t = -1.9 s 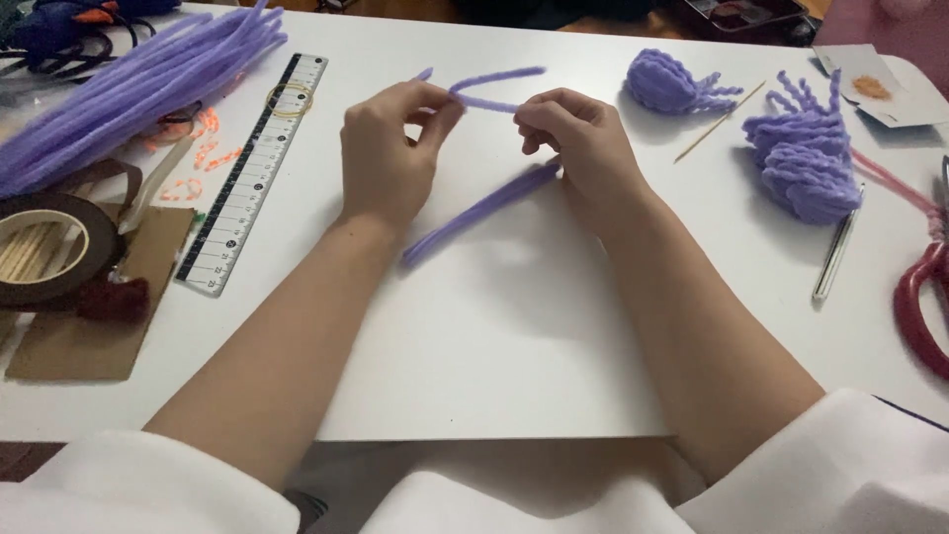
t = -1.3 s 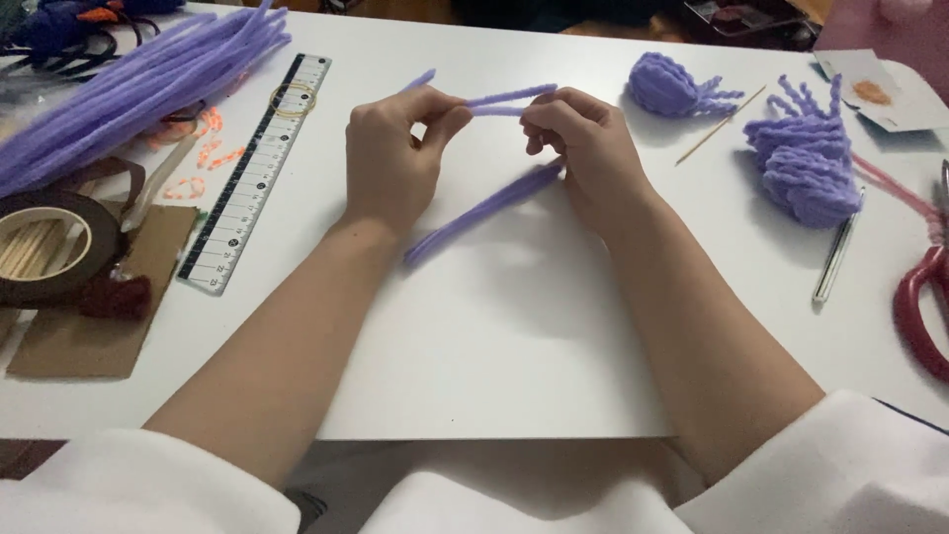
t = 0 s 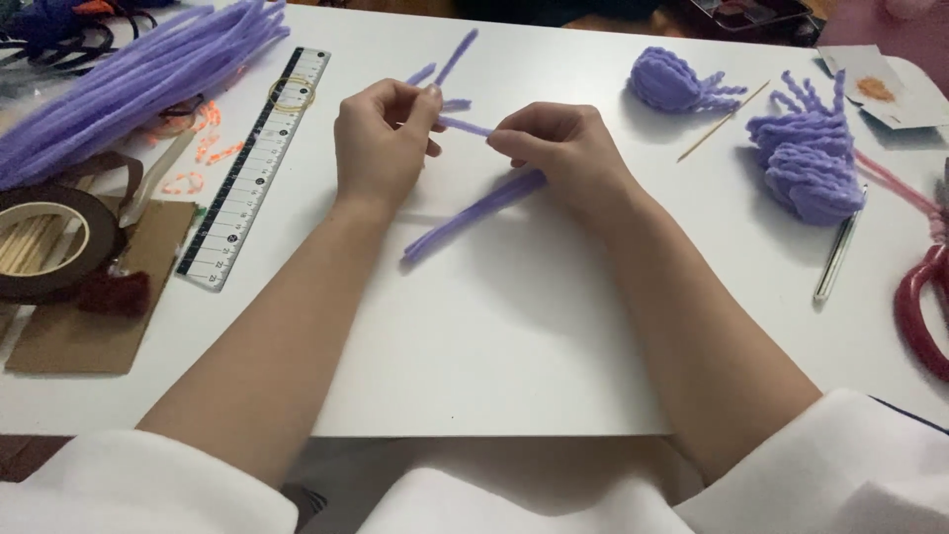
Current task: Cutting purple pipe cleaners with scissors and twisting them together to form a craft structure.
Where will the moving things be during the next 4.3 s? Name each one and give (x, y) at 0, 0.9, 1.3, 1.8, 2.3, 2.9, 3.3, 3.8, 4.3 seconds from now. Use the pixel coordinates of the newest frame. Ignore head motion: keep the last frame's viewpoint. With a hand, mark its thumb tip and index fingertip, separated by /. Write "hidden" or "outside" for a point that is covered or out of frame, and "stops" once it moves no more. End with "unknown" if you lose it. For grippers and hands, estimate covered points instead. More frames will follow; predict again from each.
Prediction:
short V-shaped purple pipe cleaner: (448, 101) (405, 89) (421, 85) stops
long folded purple pipe cleaner: (477, 212) (475, 212) (489, 129) (487, 121) (481, 96) (435, 86) (398, 76) (384, 67) (389, 62)
left hand: (438, 90)/(439, 111) (384, 91)/(379, 80) (332, 33)/(354, 53) (436, 121)/(431, 108) (409, 84)/(398, 82) (426, 73)/(425, 66) (435, 72)/(438, 74) (424, 71)/(428, 88) (453, 96)/(459, 110)
right hand: (494, 138)/(496, 146) (513, 194)/(484, 195) (526, 134)/(515, 132) (532, 127)/(523, 115) (565, 94)/(558, 91) (520, 101)/(519, 97) (470, 134)/(476, 133) (463, 147)/(485, 186) (458, 139)/(480, 176)

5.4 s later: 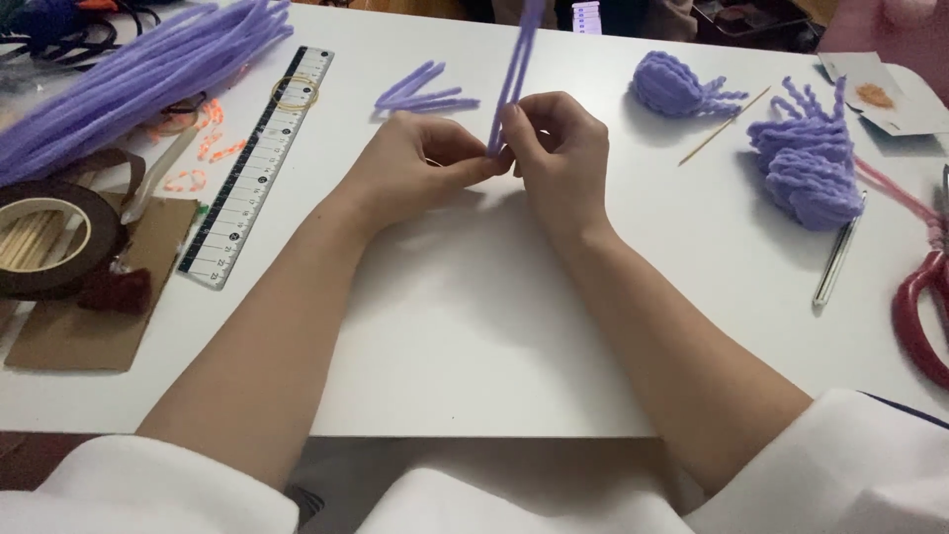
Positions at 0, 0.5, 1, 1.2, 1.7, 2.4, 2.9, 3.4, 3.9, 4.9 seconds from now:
long folded purple pipe cleaner: (516, 71) (530, 66) (513, 105) (512, 102) (518, 101) (532, 101) (560, 103) (539, 89) (525, 87) (500, 88)
left hand: (506, 164)/(495, 173) (493, 139)/(487, 155) (462, 93)/(459, 104) (467, 107)/(464, 103) (463, 102)/(463, 96) (485, 114)/(483, 106) (483, 97)/(482, 113) (488, 120)/(487, 129) (477, 119)/(474, 131) (468, 104)/(467, 106)
right hand: (508, 111)/(511, 125) (498, 133)/(510, 129) (487, 119)/(495, 120) (498, 109)/(504, 114) (493, 115)/(497, 118) (500, 112)/(494, 117) (507, 103)/(498, 109) (497, 112)/(486, 121) (495, 109)/(492, 115) (526, 92)/(520, 99)

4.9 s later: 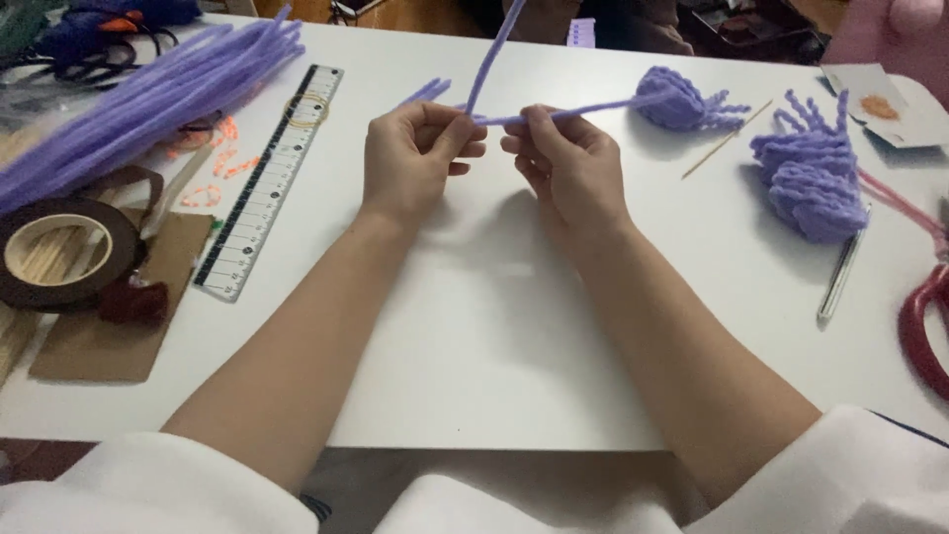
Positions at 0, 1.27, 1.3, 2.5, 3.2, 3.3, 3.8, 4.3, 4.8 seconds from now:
long folded purple pipe cleaner: (504, 107) (523, 106) (522, 106) (484, 127) (497, 119) (497, 119) (503, 121) (517, 115) (513, 122)
left hand: (473, 123)/(472, 124) (468, 116)/(468, 118) (467, 115)/(467, 120) (437, 96)/(450, 121) (470, 126)/(466, 124) (468, 128)/(465, 121) (478, 140)/(473, 140) (476, 129)/(468, 146) (478, 116)/(480, 141)
right hand: (530, 110)/(524, 117) (529, 108)/(519, 122) (529, 108)/(520, 122) (507, 123)/(503, 133) (523, 111)/(517, 120) stops

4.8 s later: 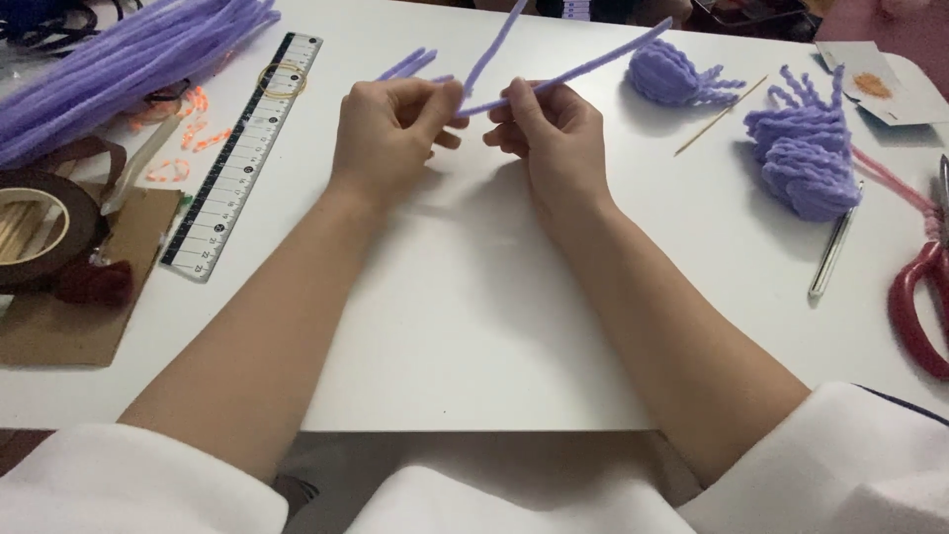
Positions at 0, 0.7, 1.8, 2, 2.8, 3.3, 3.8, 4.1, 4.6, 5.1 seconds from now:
short V-shaped purple pipe cleaner: (406, 62) (406, 62) (499, 8) (514, 3) (463, 93) (446, 114) (426, 80) (442, 129) (459, 120) (487, 114)
short V-shaped purple pipe cleaner: (423, 64) (423, 64) (445, 120) (432, 172) stops
long folded purple pipe cleaner: (501, 95) (418, 37) (396, 30) (401, 33) (460, 46) (480, 59) (483, 58) (522, 106) (563, 96) (568, 92)
left hand: (463, 87)/(467, 115) (411, 68)/(412, 74) (397, 63)/(389, 62) (403, 67)/(397, 67) (441, 82)/(438, 83) (446, 75)/(449, 74) (411, 55)/(418, 46) (451, 89)/(463, 84) (497, 148)/(485, 85) (477, 113)/(463, 144)
right hand: (517, 83)/(509, 101) (435, 118)/(425, 76) (526, 64)/(518, 39) (532, 70)/(531, 16) (509, 76)/(494, 64) (473, 96)/(465, 99) (476, 92)/(491, 115) (473, 84)/(468, 60) (491, 77)/(497, 93) (506, 69)/(508, 98)

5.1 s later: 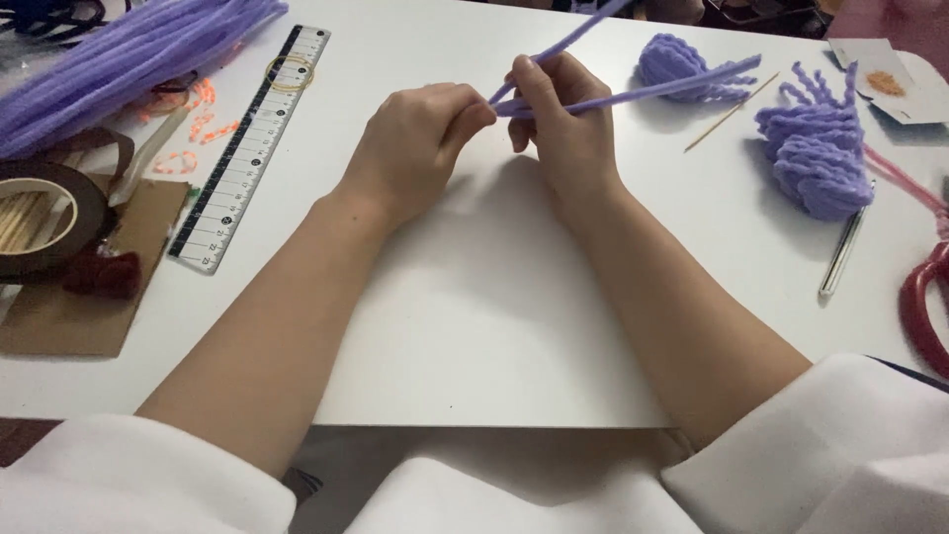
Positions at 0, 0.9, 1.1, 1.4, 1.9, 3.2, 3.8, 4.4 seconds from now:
short V-shaped purple pipe cleaner: (500, 107) (490, 95) (474, 105) (491, 114) hidden hidden hidden hidden
short V-shaped purple pipe cleaner: (440, 167) (440, 167) (440, 167) (440, 167) (440, 167) (440, 167) (467, 149) (665, 6)
long folded purple pipe cleaner: (578, 86) (609, 73) (608, 75) (591, 81) (591, 78) (517, 57) (471, 40) (481, 32)
left hand: (486, 107)/(470, 139) (473, 87)/(444, 127) (488, 111)/(452, 130) (502, 125)/(484, 136) (493, 126)/(488, 132) (463, 104)/(456, 124) (436, 87)/(437, 105) (426, 89)/(425, 104)
right hand: (516, 62)/(517, 92) (546, 51)/(548, 81) (538, 56)/(542, 84) (523, 73)/(534, 104) (493, 92)/(500, 117) (520, 87)/(480, 93) (448, 168)/(463, 150) (664, 44)/(648, 57)

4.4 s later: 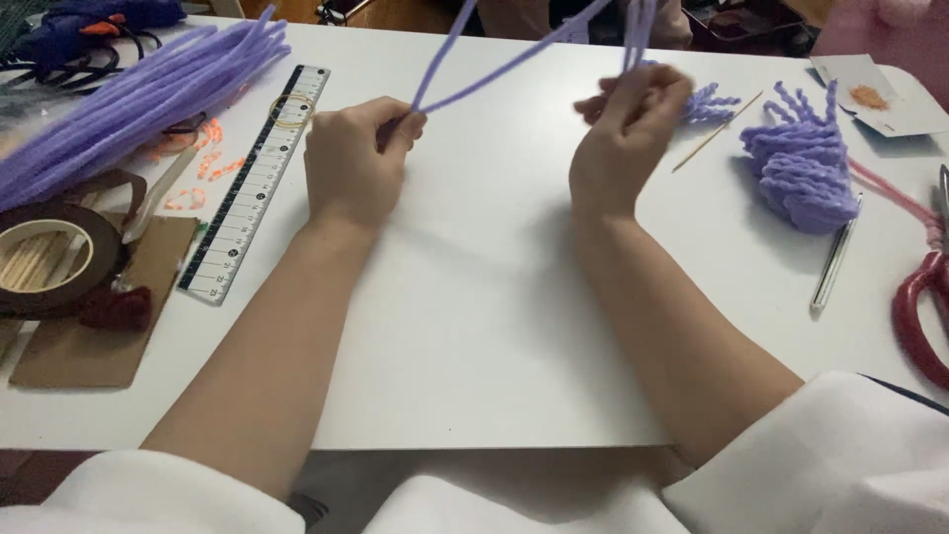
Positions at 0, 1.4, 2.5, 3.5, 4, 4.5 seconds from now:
short V-shaped purple pipe cleaner: (638, 36) (490, 146) (471, 135) (465, 133) (456, 123) (475, 134)
long folded purple pipe cleaner: (469, 62) (534, 134) (581, 111) (607, 111) (619, 111) (593, 107)
left hand: (419, 117)/(418, 131) (465, 151)/(466, 160) (455, 156)/(471, 161) (462, 174)/(469, 152) (431, 164)/(424, 145) (457, 139)/(462, 138)
right hand: (641, 69)/(628, 80) (511, 104)/(524, 92) (484, 136)/(486, 126) (505, 125)/(521, 113) (516, 121)/(531, 112) (505, 116)/(509, 115)

